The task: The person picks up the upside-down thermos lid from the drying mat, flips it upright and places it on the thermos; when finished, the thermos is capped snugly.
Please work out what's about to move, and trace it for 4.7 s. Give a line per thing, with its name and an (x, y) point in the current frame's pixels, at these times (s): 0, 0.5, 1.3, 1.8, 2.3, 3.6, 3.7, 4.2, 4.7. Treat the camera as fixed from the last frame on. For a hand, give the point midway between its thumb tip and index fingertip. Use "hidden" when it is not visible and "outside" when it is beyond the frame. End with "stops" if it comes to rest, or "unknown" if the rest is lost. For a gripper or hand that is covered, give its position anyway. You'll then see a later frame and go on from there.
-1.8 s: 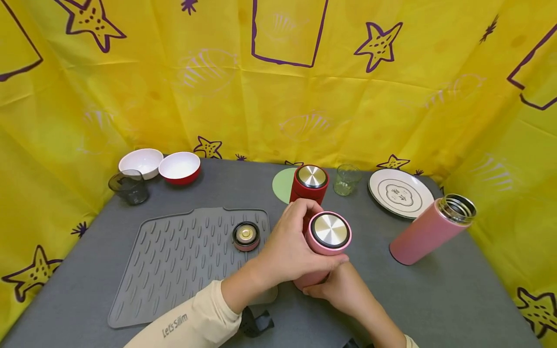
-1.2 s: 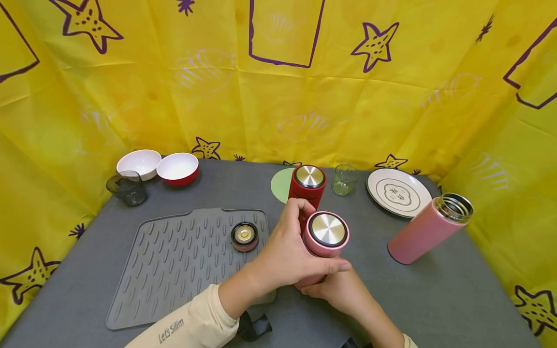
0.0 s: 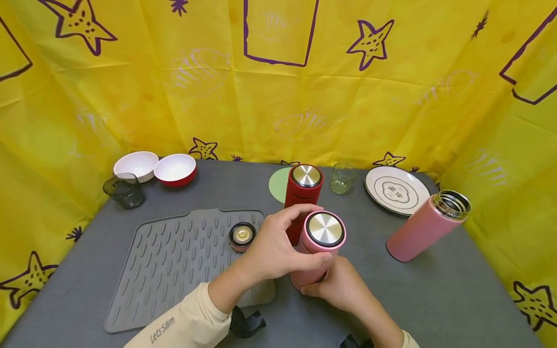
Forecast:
pink thermos: (311, 262) (311, 262) (311, 262) (310, 261) (310, 261) (353, 233) (356, 225) (358, 217) (356, 217)
pink thermos lid with steel top: (324, 232) (324, 233) (323, 232) (323, 231) (322, 232) (370, 202) (375, 196) (377, 188) (376, 188)
left hand: (325, 236) (325, 238) (323, 234) (325, 234) (326, 235) (241, 244) (239, 243) (235, 235) (238, 236)
right hand: (302, 279) (299, 277) (300, 278) (298, 274) (301, 277) (339, 251) (342, 245) (346, 234) (362, 251)

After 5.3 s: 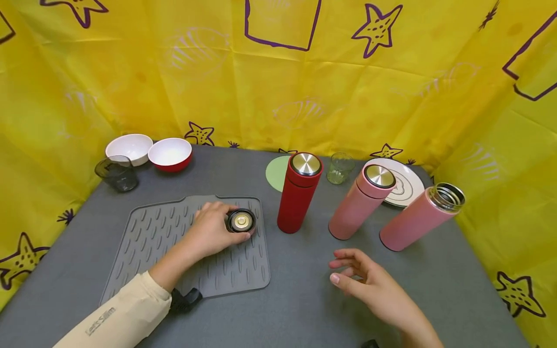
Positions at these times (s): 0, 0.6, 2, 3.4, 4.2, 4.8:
pink thermos lid with steel top: (241, 222) (276, 265) (277, 262) (260, 250) (267, 246) (275, 236)
pink thermos: (419, 217) (419, 217) (419, 217) (420, 217) (379, 256) (325, 264)
left hand: (240, 225) (276, 270) (278, 264) (261, 254) (267, 251) (275, 240)
right hand: (331, 267) (282, 265) (290, 270) (403, 232) (357, 275) (307, 282)

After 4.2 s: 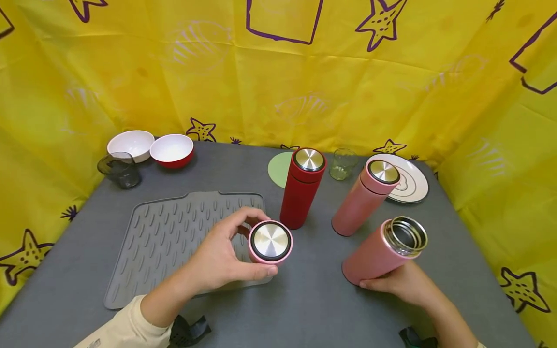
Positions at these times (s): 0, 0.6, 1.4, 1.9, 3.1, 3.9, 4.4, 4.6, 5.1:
pink thermos lid with steel top: (271, 243) (278, 232) (337, 234) (341, 238) stops
pink thermos: (383, 252) (328, 261) (320, 268) stops
left hand: (270, 248) (278, 236) (337, 240) (342, 242) (340, 243) (341, 243) (334, 239) stops
right hand: (361, 272) (310, 279) (306, 274) (304, 275) (304, 278) (305, 275) stops

